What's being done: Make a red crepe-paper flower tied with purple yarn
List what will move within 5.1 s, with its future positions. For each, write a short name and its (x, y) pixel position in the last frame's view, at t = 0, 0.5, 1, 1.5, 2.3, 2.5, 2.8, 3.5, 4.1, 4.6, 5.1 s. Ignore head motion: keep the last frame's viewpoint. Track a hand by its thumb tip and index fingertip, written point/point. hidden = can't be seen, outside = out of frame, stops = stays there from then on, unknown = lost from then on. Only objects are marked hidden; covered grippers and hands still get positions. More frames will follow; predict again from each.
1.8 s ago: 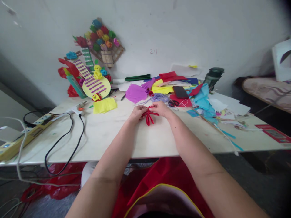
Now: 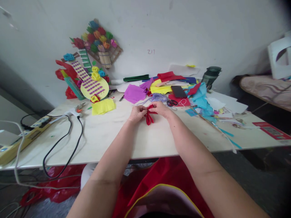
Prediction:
left hand: (147, 112)/(148, 112) (148, 111)/(148, 111) (148, 111)/(148, 112) (148, 111)/(149, 111) (151, 113)/(148, 111) (150, 114)/(148, 112) (148, 113)/(147, 110) (149, 113)/(147, 110) (148, 113)/(148, 109) (143, 106)/(142, 101) (144, 110)/(142, 112)
right hand: (150, 111)/(148, 109) (150, 111)/(148, 109) (151, 111)/(149, 109) (150, 110)/(150, 109) (150, 110)/(150, 110) (150, 110)/(150, 110) (148, 109)/(147, 109) (149, 109)/(147, 108) (147, 109)/(147, 110) (147, 107)/(145, 108) (145, 111)/(143, 112)

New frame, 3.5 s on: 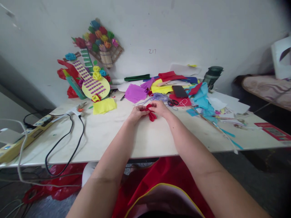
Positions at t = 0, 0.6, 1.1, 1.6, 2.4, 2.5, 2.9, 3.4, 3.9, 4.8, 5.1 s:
red crepe-paper flower: (150, 112) (149, 112) (147, 108) (145, 112) (144, 111) (144, 111) (144, 113) (144, 113) (142, 107) (146, 111) (147, 113)
left hand: (150, 112)/(148, 109) (149, 112)/(148, 109) (144, 106)/(143, 100) (145, 109)/(143, 111) (146, 108)/(141, 111) (146, 107)/(141, 111) (146, 106)/(143, 110) (145, 106)/(141, 110) (139, 101)/(136, 105) (144, 102)/(143, 103) (147, 110)/(145, 100)
right hand: (149, 109)/(148, 108) (148, 109)/(147, 110) (147, 106)/(146, 107) (146, 110)/(144, 111) (146, 111)/(143, 113) (145, 111)/(143, 112) (144, 111)/(143, 112) (144, 112)/(144, 113) (149, 100)/(150, 97) (150, 107)/(146, 101) (150, 107)/(146, 101)

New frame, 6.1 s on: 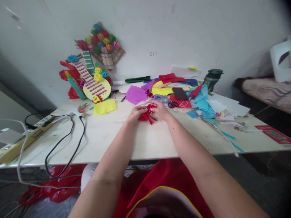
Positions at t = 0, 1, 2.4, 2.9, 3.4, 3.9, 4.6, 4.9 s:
left hand: (148, 110)/(147, 108) (149, 111)/(147, 114) (146, 110)/(146, 113) (145, 111)/(145, 113) (146, 110)/(144, 106) (147, 113)/(147, 107) stops
right hand: (150, 110)/(147, 103) (150, 111)/(146, 104) (150, 108)/(147, 107) (149, 107)/(147, 110) (148, 108)/(147, 109) (148, 108)/(147, 109) (147, 109)/(146, 110) (147, 108)/(146, 107)

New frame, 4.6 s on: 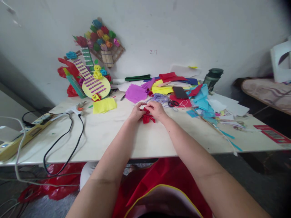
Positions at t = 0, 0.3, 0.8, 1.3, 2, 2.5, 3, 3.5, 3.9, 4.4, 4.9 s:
left hand: (147, 113)/(146, 106) (148, 112)/(145, 107) (148, 111)/(146, 113) (146, 109)/(146, 110) (148, 106)/(148, 106) (149, 108)/(149, 108) (144, 105)/(145, 107) (147, 110)/(146, 111) (145, 110)/(145, 111) (146, 110)/(146, 110) (145, 111)/(146, 112)

